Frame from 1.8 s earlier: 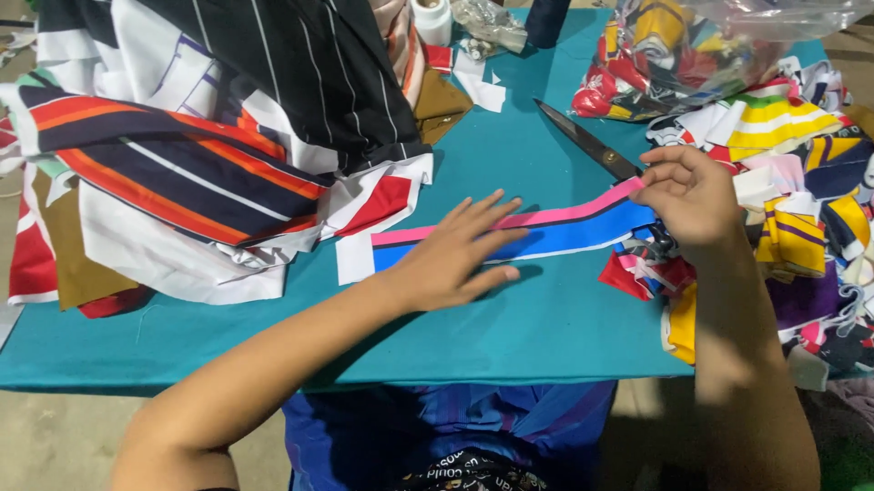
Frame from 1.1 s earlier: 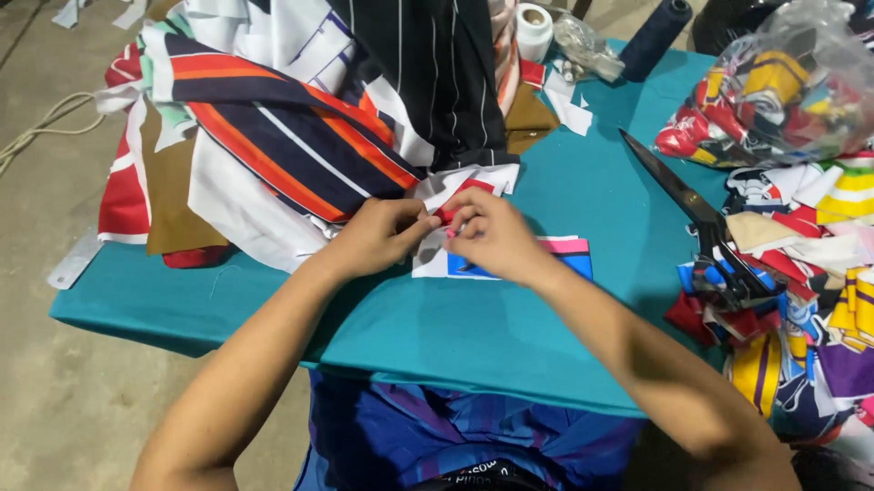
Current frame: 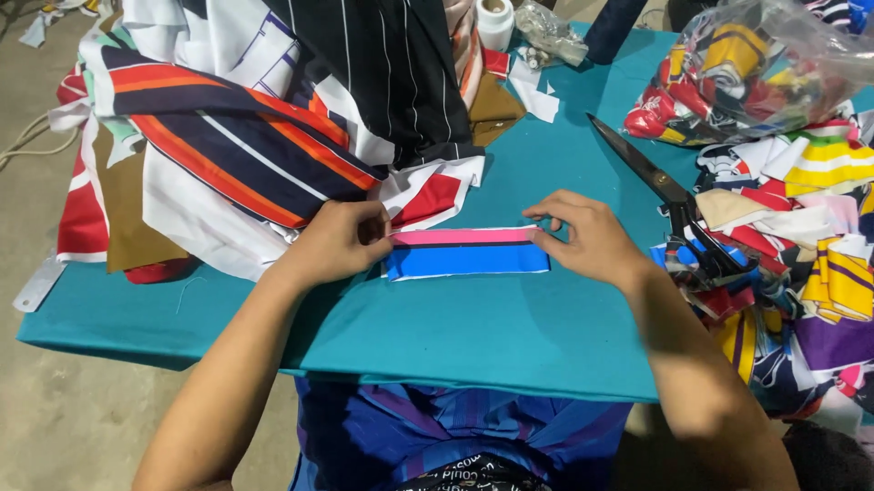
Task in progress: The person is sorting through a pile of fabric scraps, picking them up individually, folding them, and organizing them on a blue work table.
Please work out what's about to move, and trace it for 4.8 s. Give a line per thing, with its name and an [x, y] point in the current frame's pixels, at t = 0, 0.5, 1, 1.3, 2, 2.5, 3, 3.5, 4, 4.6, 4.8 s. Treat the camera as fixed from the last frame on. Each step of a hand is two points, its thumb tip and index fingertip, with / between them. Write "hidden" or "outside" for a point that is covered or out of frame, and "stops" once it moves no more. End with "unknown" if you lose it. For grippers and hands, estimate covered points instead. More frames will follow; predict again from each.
pink and blue fabric strip: [466, 254] [463, 253] [468, 254] [470, 255] [518, 223] [502, 229] [505, 223] [529, 225] [533, 231] [550, 237] [546, 229]
left hand: [396, 242]/[389, 237] [397, 250]/[398, 230] [399, 253]/[403, 237] [408, 253]/[413, 236] [460, 239]/[472, 226] [454, 227]/[465, 218] [447, 228]/[458, 215] [458, 237]/[463, 218] [480, 254]/[491, 235] [503, 264]/[514, 246] [492, 261]/[502, 239]
right hand: [533, 232]/[527, 218] [530, 240]/[531, 231] [534, 242]/[536, 238] [532, 249]/[527, 237] [564, 231]/[554, 217] [551, 225]/[535, 220] [579, 205]/[555, 208] [594, 193]/[585, 196] [590, 197]/[585, 194] [600, 199]/[606, 189] [593, 194]/[602, 182]

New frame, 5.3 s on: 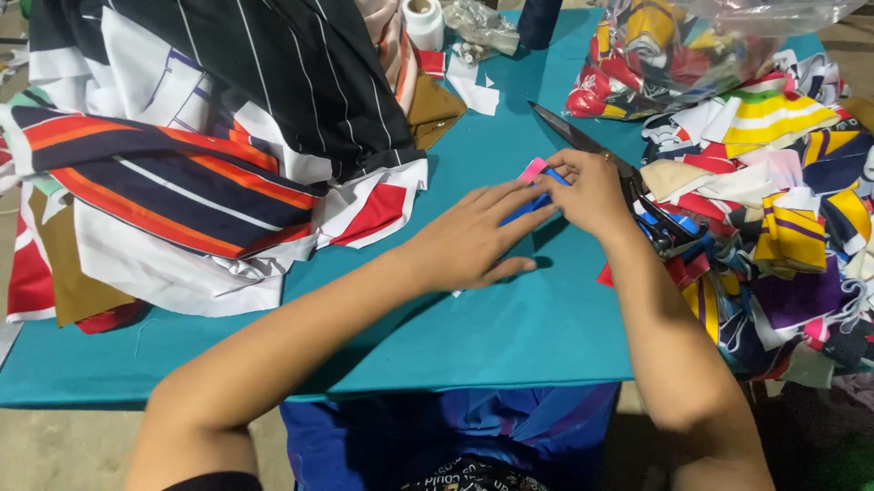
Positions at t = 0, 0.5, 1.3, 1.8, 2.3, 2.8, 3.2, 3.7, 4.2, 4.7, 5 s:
pink and blue fabric strip: [522, 207] [517, 204] [474, 240] [474, 246] [453, 217] [446, 219] [445, 223] [446, 226] [437, 226] [433, 219] [439, 223]
left hand: [534, 259]/[556, 208] [517, 302]/[524, 251] [451, 254]/[447, 250] [451, 255]/[448, 253] [436, 224]/[438, 215] [426, 232]/[434, 204] [427, 228]/[433, 210] [427, 235]/[433, 220] [428, 235]/[435, 222] [431, 225]/[437, 206] [424, 228]/[429, 213]
right hand: [544, 180]/[548, 169] [550, 166]/[553, 159] [502, 239]/[504, 217] [492, 218]/[488, 212] [480, 208]/[481, 197] [462, 217]/[452, 212] [460, 217]/[450, 216] [468, 217]/[456, 218] [442, 228]/[438, 215] [447, 219]/[444, 216] [450, 222]/[447, 216]

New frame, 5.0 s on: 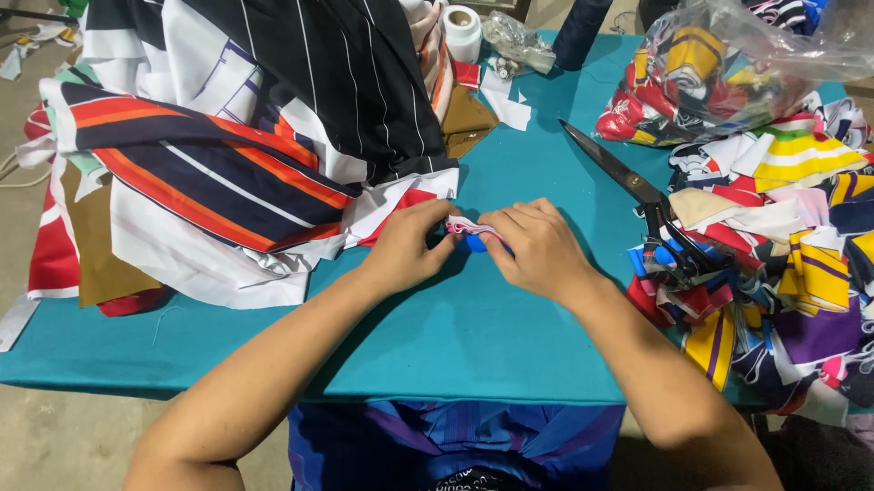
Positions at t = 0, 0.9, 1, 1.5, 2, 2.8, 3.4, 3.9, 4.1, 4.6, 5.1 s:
pink and blue fabric strip: [471, 233] [485, 224] [487, 224] [483, 227] [462, 236] [465, 238] [476, 225] [487, 236] [483, 232] [479, 233] [474, 231]
left hand: [456, 237]/[462, 223] [454, 224]/[453, 217] [462, 231]/[462, 223] [461, 232]/[463, 228] [463, 233]/[464, 230] [466, 224]/[470, 232] [467, 226]/[469, 216] [472, 242]/[476, 231] [468, 232]/[471, 224] [468, 240]/[477, 233] [465, 234]/[469, 214]
right hand: [483, 233]/[480, 227] [496, 215]/[495, 206] [500, 211]/[500, 204] [509, 217]/[507, 207] [476, 243]/[475, 223] [480, 241]/[477, 231] [472, 224]/[479, 226] [478, 235]/[481, 235] [475, 242]/[478, 219] [482, 238]/[473, 224] [487, 230]/[475, 212]

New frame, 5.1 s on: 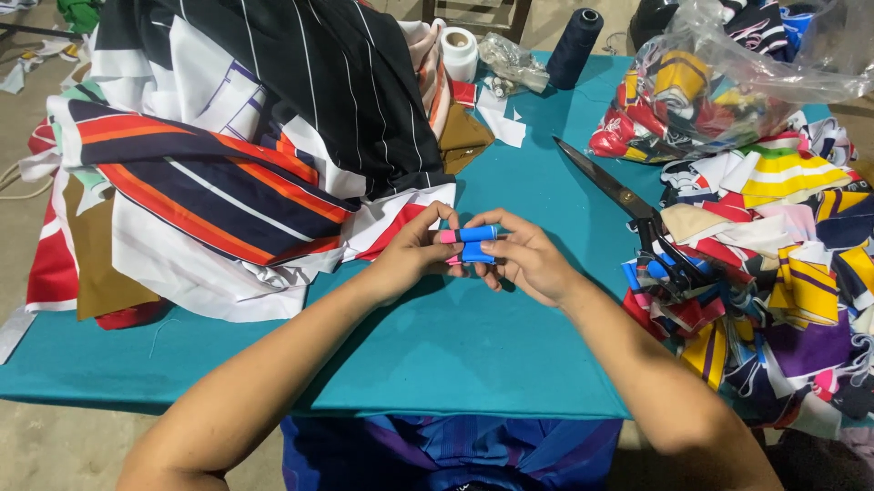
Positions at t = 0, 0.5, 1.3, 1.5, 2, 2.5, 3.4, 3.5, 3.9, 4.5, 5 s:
pink and blue fabric strip: [470, 244] [470, 247] [479, 244] [490, 241] [581, 180] [558, 201] hidden hidden hidden hidden hidden
cream and white fabric strip: [713, 228] [713, 228] [713, 228] [713, 228] [713, 228] [713, 228] [713, 228] [713, 228] [713, 228] [717, 243] [612, 240]
left hand: [461, 248]/[465, 228] [463, 249]/[460, 234] [475, 257]/[476, 234] [481, 257]/[477, 234] [564, 200]/[569, 172] [555, 213]/[562, 191] [563, 204]/[563, 185] [565, 204]/[565, 185] [564, 205]/[561, 191] [710, 241]/[719, 232] [625, 208]/[615, 229]
right hand: [483, 244]/[470, 226] [487, 247]/[464, 239] [477, 252]/[480, 234] [484, 240]/[487, 227] [583, 186]/[603, 174] [564, 203]/[584, 200] [725, 273]/[733, 248] [758, 264]/[757, 242] [806, 256]/[778, 252] [756, 245]/[765, 237] [763, 247]/[763, 237]

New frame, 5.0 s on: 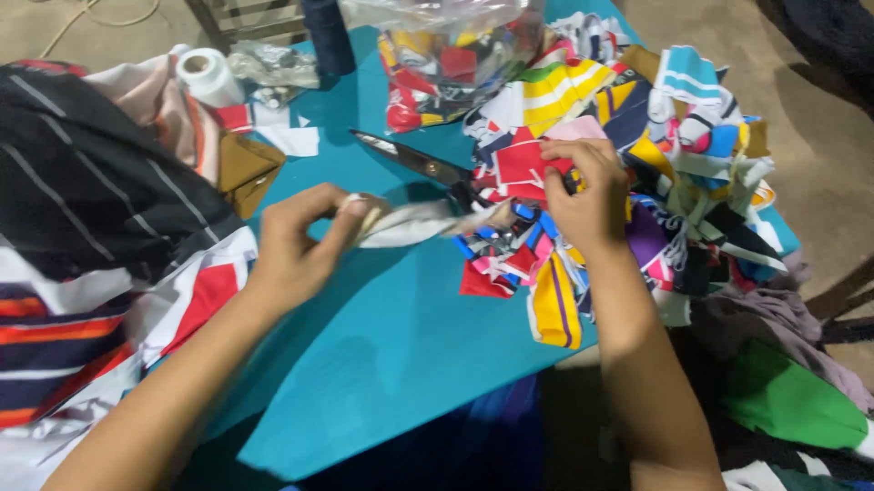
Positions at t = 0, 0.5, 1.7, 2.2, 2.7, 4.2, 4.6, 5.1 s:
cream and white fabric strip: [403, 224] [303, 285] [271, 290] [263, 321] [280, 261] [260, 285] [269, 300] [221, 290]
left hand: [362, 201]/[365, 226] [245, 297]/[258, 293] [234, 309]/[222, 331] [243, 320]/[239, 294] [240, 312]/[224, 280] [219, 292]/[226, 306] [219, 297]/[215, 267] [143, 276]/[158, 257]
right hand: [551, 169]/[542, 162] [533, 171]/[524, 164] [316, 215]/[309, 222] [264, 318]/[250, 307] [320, 231]/[313, 229] [233, 281]/[192, 251] [264, 299]/[231, 271] [246, 315]/[227, 276]

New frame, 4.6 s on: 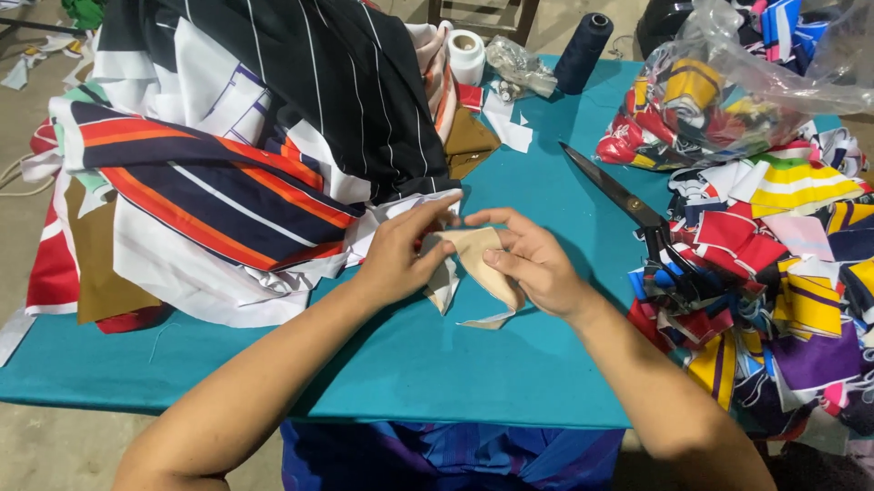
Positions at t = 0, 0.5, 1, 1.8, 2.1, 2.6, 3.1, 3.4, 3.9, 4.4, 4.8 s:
cream and white fabric strip: [475, 256] [440, 231] [439, 228] [431, 214] [462, 235] [471, 268] [462, 260] [476, 266] [475, 279] stops
left hand: [459, 237]/[460, 211] [400, 194]/[420, 184] [421, 192]/[446, 191] [372, 174]/[408, 184] [418, 227]/[428, 166] [462, 265]/[469, 262] [443, 252]/[442, 246] [470, 271]/[483, 225] [470, 276]/[477, 262] [474, 282]/[476, 267] [470, 270]/[474, 268]
right hand: [490, 254]/[469, 220] [466, 260]/[461, 223] [460, 254]/[457, 234] [487, 237]/[492, 250] [486, 242]/[485, 240] [477, 261]/[471, 257] [480, 253]/[476, 247] [475, 260]/[471, 254] [555, 255]/[545, 249] [547, 249]/[530, 231] [553, 224]/[526, 201]

